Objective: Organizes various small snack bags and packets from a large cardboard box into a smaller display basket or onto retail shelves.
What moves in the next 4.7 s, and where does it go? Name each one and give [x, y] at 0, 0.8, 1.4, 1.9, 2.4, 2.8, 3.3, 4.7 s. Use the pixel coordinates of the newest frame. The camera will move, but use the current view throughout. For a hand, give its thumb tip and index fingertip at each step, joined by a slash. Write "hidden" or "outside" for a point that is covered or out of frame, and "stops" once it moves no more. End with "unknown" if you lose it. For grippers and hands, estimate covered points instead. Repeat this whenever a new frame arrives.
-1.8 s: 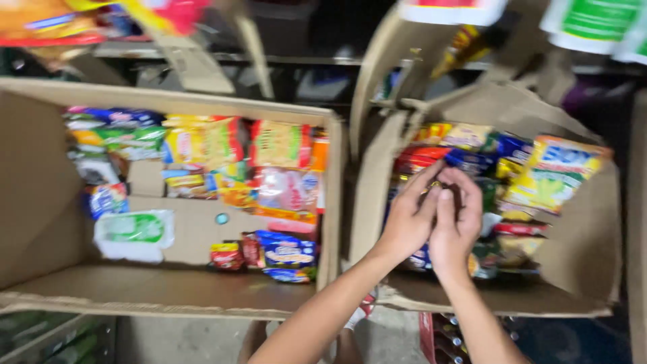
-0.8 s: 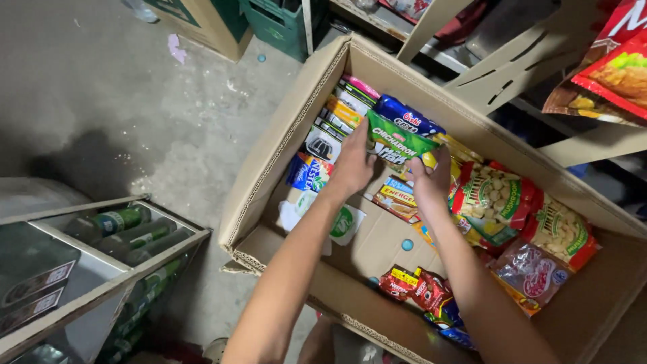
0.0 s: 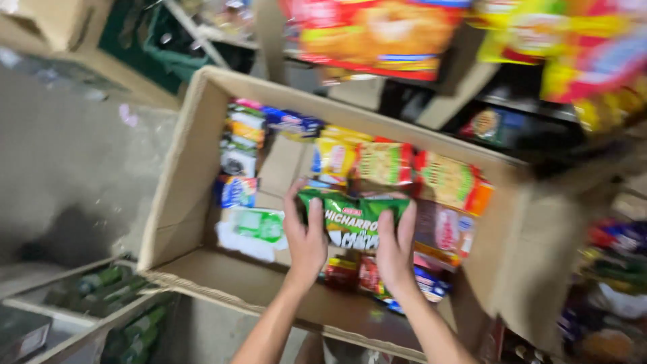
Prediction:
green Chicharron snack bag: [353, 221] outside outside hidden hidden hidden hidden outside
blue Oishi corn snack bag: [292, 122] [292, 122] [292, 122] [292, 122] [290, 121] [274, 142] [359, 232] outside
left hand: [315, 200]/[306, 182] outside outside [415, 228]/[409, 207] [281, 145]/[256, 117] [264, 150]/[244, 127] [329, 214]/[326, 206] outside/[622, 240]
right hand: [388, 212]/[390, 198] outside outside [440, 229]/[440, 216] [332, 140]/[340, 125] [304, 156]/[309, 138] [400, 208]/[386, 203] outside

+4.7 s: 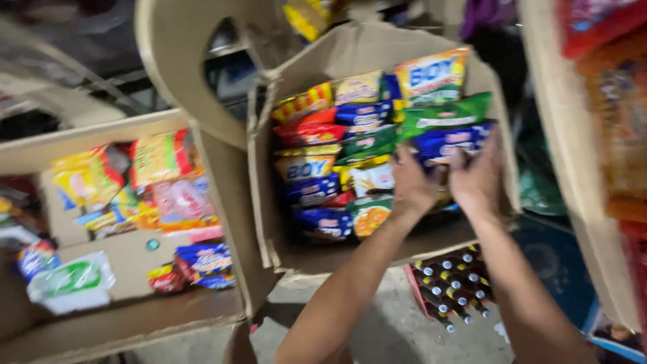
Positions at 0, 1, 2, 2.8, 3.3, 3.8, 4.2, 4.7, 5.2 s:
blue Oishi corn snack bag: [452, 147] hidden hidden [449, 176] stops
stack of black-and-white Mr. Gulaman packets: [14, 233] [14, 233] [63, 258] outside outside outside outside outside outside
left hand: [443, 168]/[403, 139] [64, 258]/[65, 249] [79, 264]/[65, 253] outside outside outside outside outside outside
right hand: [453, 152]/[499, 126] [105, 238]/[103, 227] [114, 237]/[115, 236] outside outside/[1, 292] [21, 355]/[32, 319] outside outside [5, 299]/[9, 288]

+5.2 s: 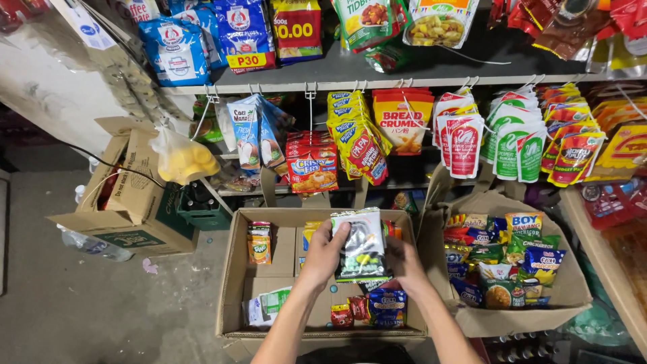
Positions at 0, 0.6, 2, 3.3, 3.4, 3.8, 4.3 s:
stack of black-and-white Mr. Gulaman packets: [360, 245] [347, 237] [394, 281] [574, 315] [567, 298] [558, 288] [561, 285]
left hand: [348, 225]/[351, 224] [333, 220]/[339, 219] [379, 264]/[381, 256] [546, 319]/[534, 300] [543, 305]/[530, 291] [534, 288]/[528, 281] [531, 291]/[521, 285]
right hand: [375, 255]/[372, 251] [376, 253]/[373, 236] [401, 294]/[413, 279] [554, 321]/[562, 302] [553, 318]/[558, 301] [542, 295]/[543, 286] [555, 287]/[550, 278]

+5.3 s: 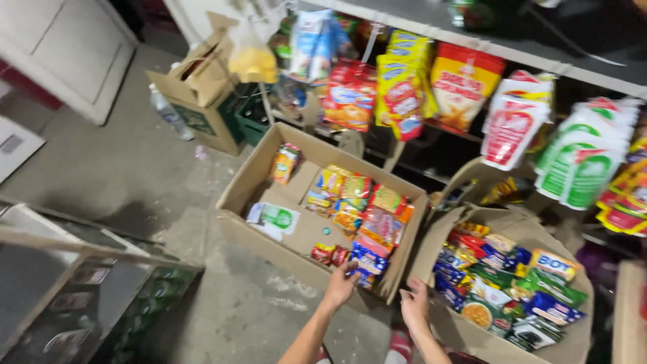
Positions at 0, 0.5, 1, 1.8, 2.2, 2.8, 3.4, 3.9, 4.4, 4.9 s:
stack of orange Tang sachets: [285, 165] [285, 165] [285, 165] [290, 170] [282, 172] [270, 163] [285, 160] [301, 143] [302, 142] [292, 148]
left hand: [360, 273]/[357, 262] [296, 249]/[295, 244] [291, 218]/[290, 215] [297, 197]/[289, 185] [289, 195]/[282, 188] [281, 175]/[293, 173] [297, 167]/[305, 166] [312, 150]/[305, 136] [299, 133]/[296, 139] [304, 159]/[298, 151]
right hand: [404, 291]/[415, 278] [351, 263]/[356, 255] [336, 245]/[337, 242] [303, 214]/[310, 206] [301, 207]/[307, 201] [299, 185]/[299, 179] [312, 176]/[339, 146] [321, 178]/[326, 165] [339, 178]/[345, 168] [307, 181]/[332, 153]

